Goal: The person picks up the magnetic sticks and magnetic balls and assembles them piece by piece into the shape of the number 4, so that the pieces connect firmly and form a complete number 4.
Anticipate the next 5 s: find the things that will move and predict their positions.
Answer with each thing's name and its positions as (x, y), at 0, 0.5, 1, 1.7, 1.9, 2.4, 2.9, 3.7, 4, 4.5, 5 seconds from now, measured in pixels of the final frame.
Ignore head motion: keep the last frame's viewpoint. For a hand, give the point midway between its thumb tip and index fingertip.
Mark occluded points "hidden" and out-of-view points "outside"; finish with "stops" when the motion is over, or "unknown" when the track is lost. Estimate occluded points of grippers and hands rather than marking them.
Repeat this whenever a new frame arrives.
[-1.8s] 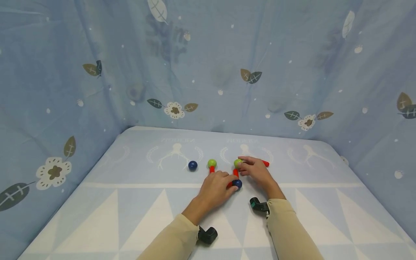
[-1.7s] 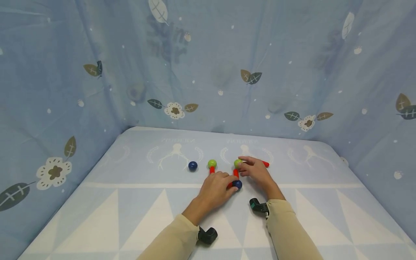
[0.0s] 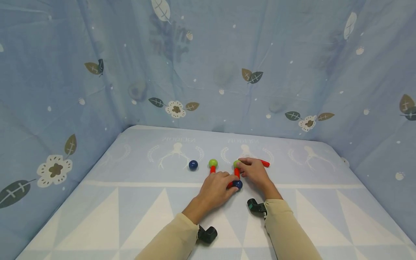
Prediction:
left hand: (236, 185) (236, 185) (236, 185) (236, 185) (235, 185) (234, 183) (229, 179) (214, 180) stops
right hand: (235, 162) (235, 163) (236, 162) (236, 162) (237, 162) (239, 161) (256, 156) (268, 160) stops

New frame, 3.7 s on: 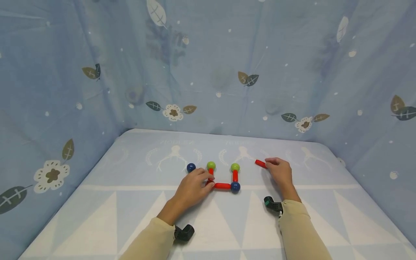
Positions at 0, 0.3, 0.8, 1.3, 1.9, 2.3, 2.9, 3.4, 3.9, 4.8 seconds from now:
red magnetic stick: (261, 164) (261, 163) (261, 162) (261, 162) (261, 164) (261, 164) (262, 160) (263, 164) (264, 167) (259, 173)
right hand: (265, 162) (263, 163) (262, 162) (263, 163) (263, 165) (263, 165) (262, 161) (265, 161) (263, 163) (259, 168)

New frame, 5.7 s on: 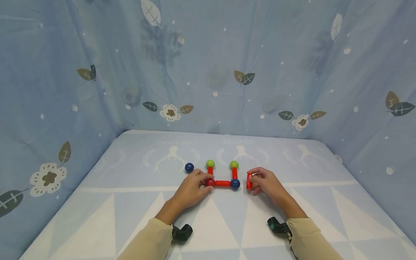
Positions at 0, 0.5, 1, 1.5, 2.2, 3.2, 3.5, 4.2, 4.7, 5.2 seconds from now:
red magnetic stick: (249, 182) (244, 188) (241, 192) (240, 193) (238, 193) stops
left hand: (211, 184) (211, 183) (211, 184) (211, 183) (211, 182) (211, 182) (211, 181) (206, 179) (190, 164) (188, 167)
right hand: (249, 177) (243, 184) (240, 188) (238, 189) (235, 190) (233, 183) stops

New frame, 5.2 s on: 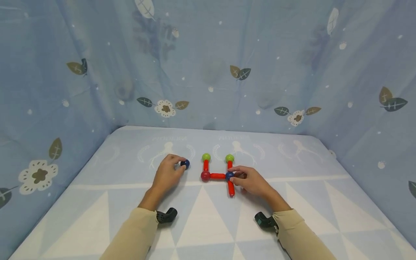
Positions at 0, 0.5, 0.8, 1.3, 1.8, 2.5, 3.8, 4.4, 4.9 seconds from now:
blue magnetic ball: (185, 164) (186, 164) (187, 166) (188, 168) (194, 170) (200, 171) (218, 189) (221, 193) (223, 193)
left hand: (183, 163) (185, 165) (186, 166) (187, 168) (196, 170) (202, 171) (219, 189) (222, 194) (224, 196)

